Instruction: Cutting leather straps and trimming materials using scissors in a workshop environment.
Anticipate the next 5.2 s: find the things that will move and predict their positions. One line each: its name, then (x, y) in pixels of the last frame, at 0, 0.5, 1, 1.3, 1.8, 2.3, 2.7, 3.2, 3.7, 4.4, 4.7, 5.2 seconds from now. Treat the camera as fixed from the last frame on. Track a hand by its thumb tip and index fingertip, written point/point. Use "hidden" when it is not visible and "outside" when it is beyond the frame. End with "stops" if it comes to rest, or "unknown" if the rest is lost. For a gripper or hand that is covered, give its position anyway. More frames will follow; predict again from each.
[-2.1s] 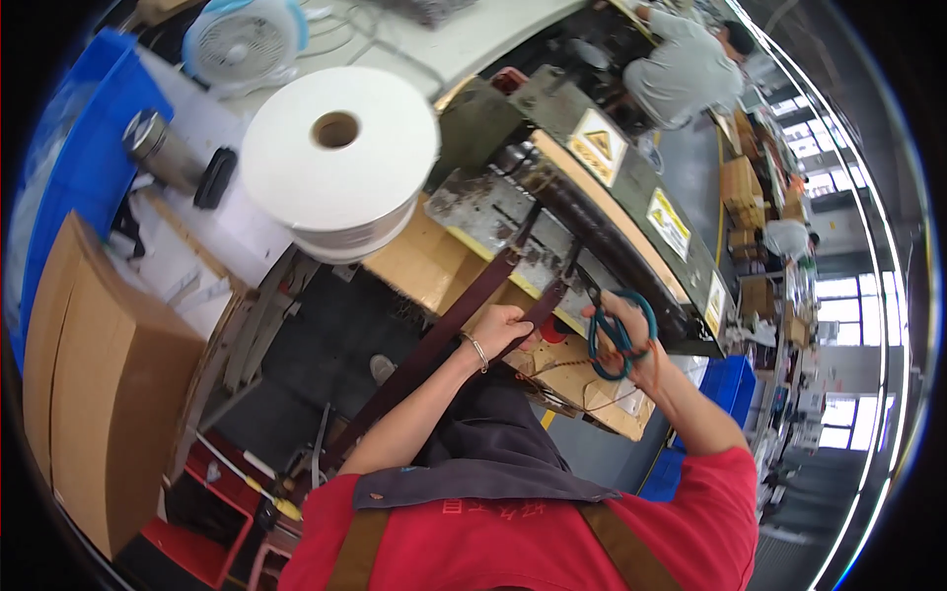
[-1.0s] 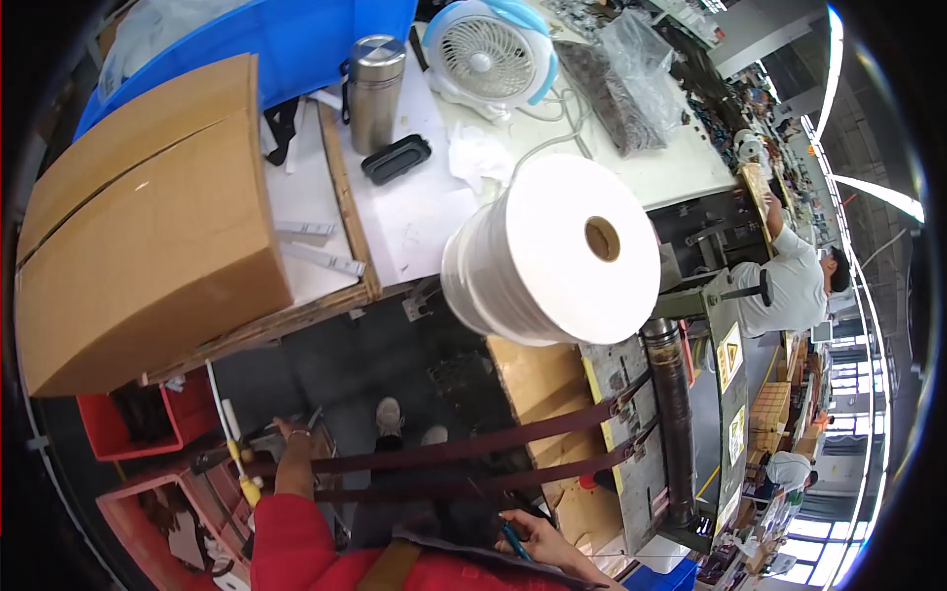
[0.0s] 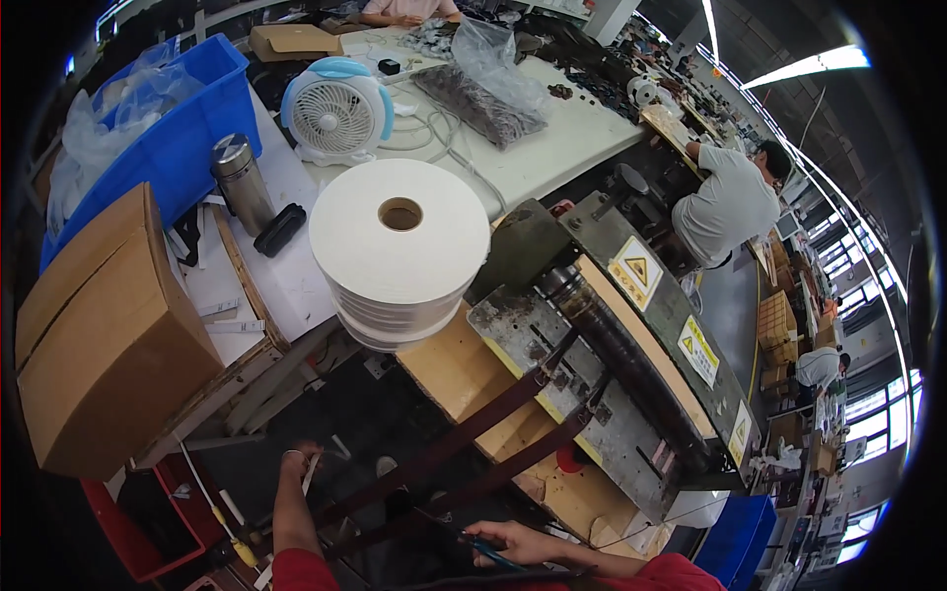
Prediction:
teal-handled scissors: (473, 542) (378, 474) (358, 483) (362, 514) (385, 558) (476, 551) (536, 505) (550, 506) (554, 536) (567, 546) (576, 557) (571, 542)
white tape strip: (309, 473) (350, 464) (338, 517) (347, 501) (378, 487) (508, 559) (509, 563) (497, 530) (531, 529) (544, 535) (541, 538) (505, 527)
left hand: (321, 453)/(320, 452) (339, 475)/(328, 464) (332, 494)/(330, 489) (317, 444)/(332, 444) (369, 411)/(375, 389) (498, 486)/(493, 432) (526, 535)/(540, 482) (499, 492)/(504, 495) (539, 511)/(539, 519) (547, 524)/(545, 533) (542, 529)/(536, 539) (516, 497)/(514, 504)
right hand: (475, 559)/(460, 533) (362, 487)/(369, 462) (344, 492)/(350, 462) (353, 521)/(358, 492) (383, 559)/(376, 535) (457, 552)/(464, 526) (519, 513)/(533, 477) (534, 513)/(538, 481) (543, 544)/(535, 521) (565, 550)/(552, 540) (584, 569)/(551, 548) (558, 551)/(557, 538)

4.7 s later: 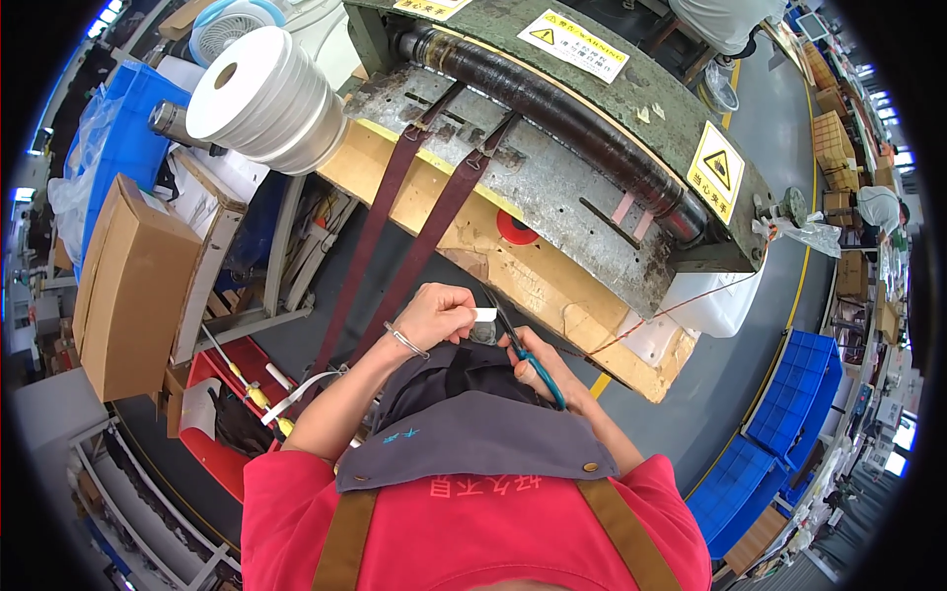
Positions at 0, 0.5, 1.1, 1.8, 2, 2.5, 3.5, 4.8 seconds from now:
teal-handled scissors: (524, 355) (528, 337) (489, 299) (477, 292) (482, 297) (471, 308) (452, 320) (450, 314)
white tape strip: (459, 322) (407, 308) (377, 245) (378, 244) (381, 244) (377, 250) (371, 246) (374, 238)
left hand: (470, 313)/(467, 327) (431, 275)/(433, 283) (409, 153)/(413, 167) (407, 142)/(410, 159) (407, 140)/(412, 155) (413, 140)/(415, 156) (407, 147)/(408, 148) (408, 151)/(407, 151)
right hand: (517, 369)/(506, 345) (505, 346)/(515, 332) (471, 297)/(469, 301) (467, 276)/(455, 293) (469, 280)/(458, 296) (455, 296)/(455, 301) (439, 305)/(441, 305) (434, 308)/(441, 304)

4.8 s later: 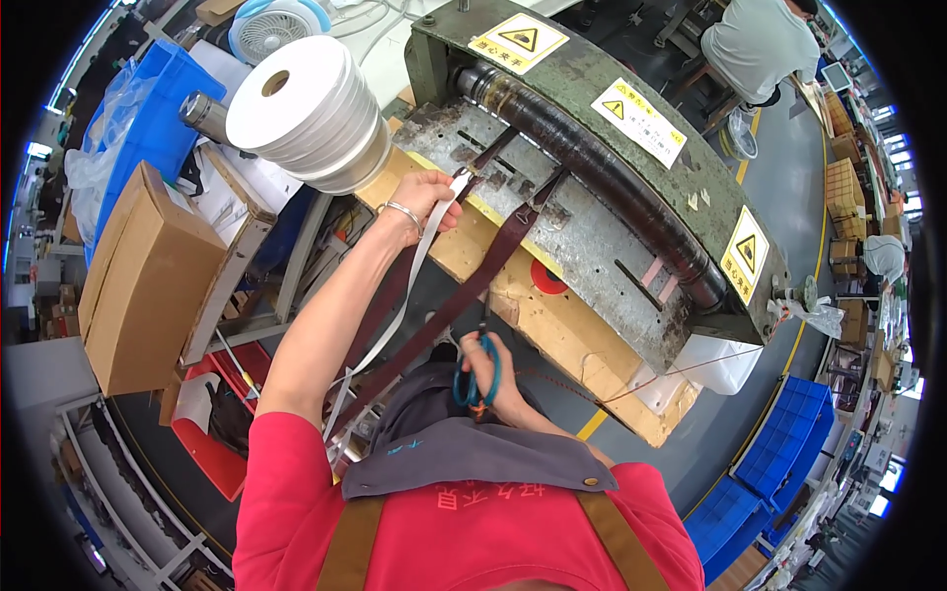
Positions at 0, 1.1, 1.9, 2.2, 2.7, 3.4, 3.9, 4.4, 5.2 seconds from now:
teal-handled scissors: (479, 355) (505, 351) (520, 363) (567, 383) (541, 360) (497, 274) (488, 269) (486, 261) (482, 224)
white tape strip: (413, 273) (415, 273) (413, 275) (414, 263) (416, 267) (411, 282) (407, 281) (416, 263) (420, 256)
right hand: (465, 348)/(472, 344) (492, 339)/(490, 343) (500, 364)/(507, 354) (548, 390)/(559, 373) (527, 357)/(521, 345) (477, 279)/(486, 263) (471, 282)/(476, 257) (478, 257)/(470, 254) (485, 203)/(462, 218)

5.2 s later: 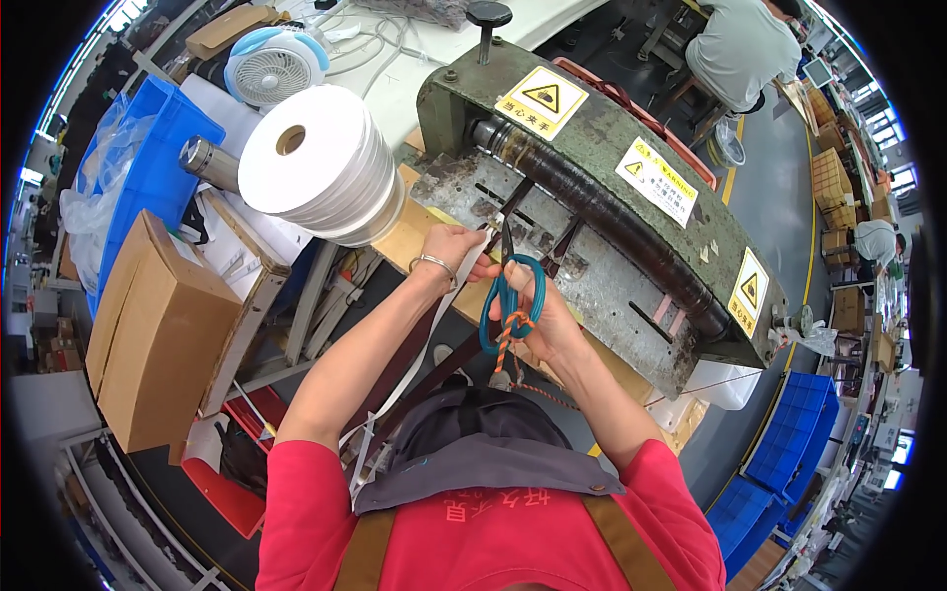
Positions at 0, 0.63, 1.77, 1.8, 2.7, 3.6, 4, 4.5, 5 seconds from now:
teal-handled scissors: (511, 284) (533, 265) (525, 232) (527, 231) (537, 223) (544, 220) (544, 215) (550, 215) (524, 276)
white tape strip: (442, 307) (457, 262) (467, 242) (466, 241) (471, 236) (457, 258) (458, 258) (459, 258) (450, 267)
left hand: (485, 235)/(482, 246) (493, 236)/(498, 248) (501, 249)/(508, 253) (501, 250)/(508, 254) (505, 251)/(512, 256) (503, 244)/(511, 251) (504, 245)/(513, 251) (505, 244)/(512, 249) (492, 269)/(497, 273)
right hand: (514, 265)/(489, 277) (536, 226)/(512, 255) (533, 199)/(526, 222) (536, 196)/(529, 220) (541, 188)/(540, 206) (546, 185)/(545, 214) (545, 180)/(532, 208) (549, 179)/(551, 208) (526, 246)/(512, 264)

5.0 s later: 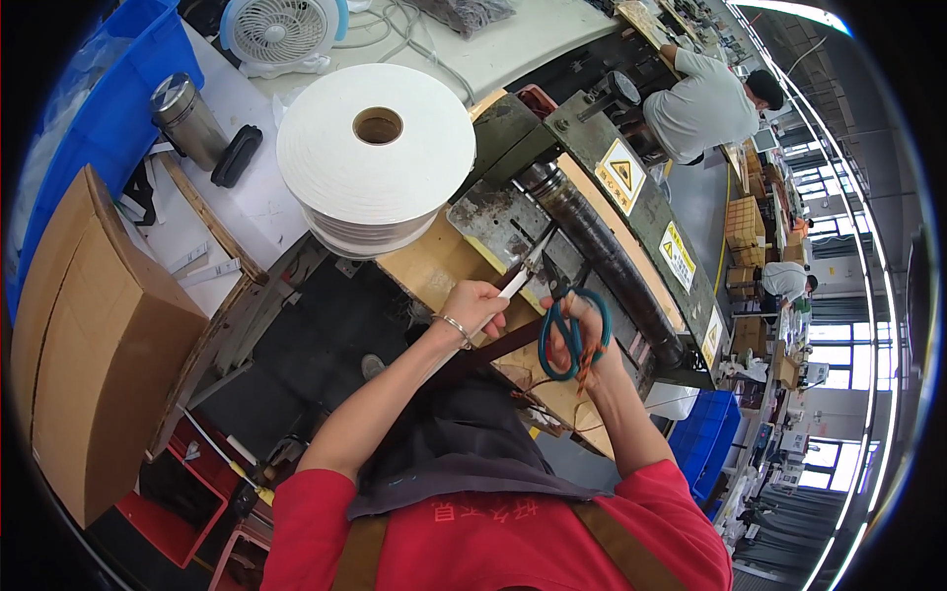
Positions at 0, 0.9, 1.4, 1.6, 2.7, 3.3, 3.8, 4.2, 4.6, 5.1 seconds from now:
teal-handled scissors: (567, 318) (551, 447) (560, 470) (553, 470) (501, 469) (485, 444) (500, 469) (533, 444) (551, 433) (554, 447)
white tape strip: (496, 303) (366, 367) (366, 367) (366, 367) (366, 367) (366, 367) (366, 367) (366, 367) (366, 367) (354, 362)
white tape strip: hidden hidden hidden hidden (332, 507) (435, 444) (450, 483) (441, 458) (450, 490) (466, 503)
left hand: (504, 300)/(503, 304) (502, 330)/(497, 336) (487, 344)/(483, 350) (495, 356)/(489, 362) (355, 439)/(353, 424) (439, 452)/(439, 448) (480, 430)/(481, 426) (502, 428)/(503, 424) (519, 456)/(521, 456) (335, 530)/(312, 527)
right hand: (577, 294)/(549, 304) (555, 465)/(537, 445) (562, 486)/(547, 471) (553, 485)/(538, 466) (501, 483)/(490, 465) (474, 452)/(473, 436) (483, 479)/(485, 459) (516, 452)/(521, 432) (540, 440)/(542, 413) (538, 457)/(542, 435)

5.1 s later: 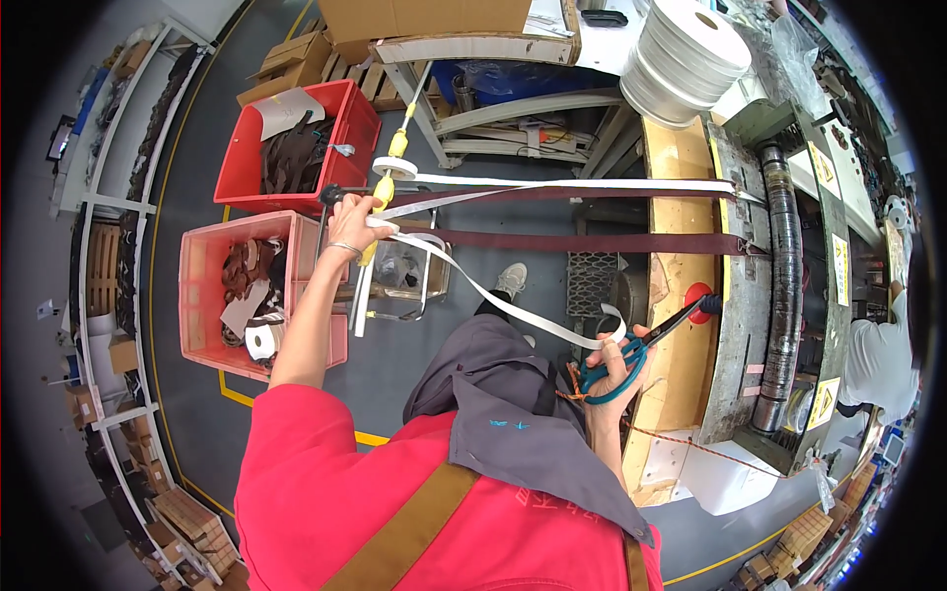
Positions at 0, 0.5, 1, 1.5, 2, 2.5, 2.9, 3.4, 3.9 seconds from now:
teal-handled scissors: (633, 350) (637, 351) (643, 367) (645, 386) (644, 403) (632, 386) (625, 366) (619, 364) (614, 362)
white tape strip: (547, 185) (543, 185) (552, 186) (557, 187) (560, 186) (561, 185) (564, 193) (568, 191) (563, 199)
white tape strip: (511, 309) (517, 309) (530, 314) (525, 322) (531, 343) (525, 330) (523, 313) (522, 302) (522, 297)
left hand: (384, 230)/(377, 206) (354, 179)/(348, 181) (369, 164)/(368, 160) (441, 250)/(448, 251) (478, 212)/(472, 204) (483, 198)/(479, 187) (475, 215)/(474, 192) (409, 180)/(408, 184) (294, 169)/(285, 157)
right hand: (614, 341)/(637, 327) (614, 340)/(639, 329) (623, 353)/(649, 343) (623, 374)/(649, 363) (624, 391)/(651, 382) (605, 377)/(632, 366) (595, 360)/(620, 345) (590, 357)/(613, 344) (588, 349)/(614, 338)

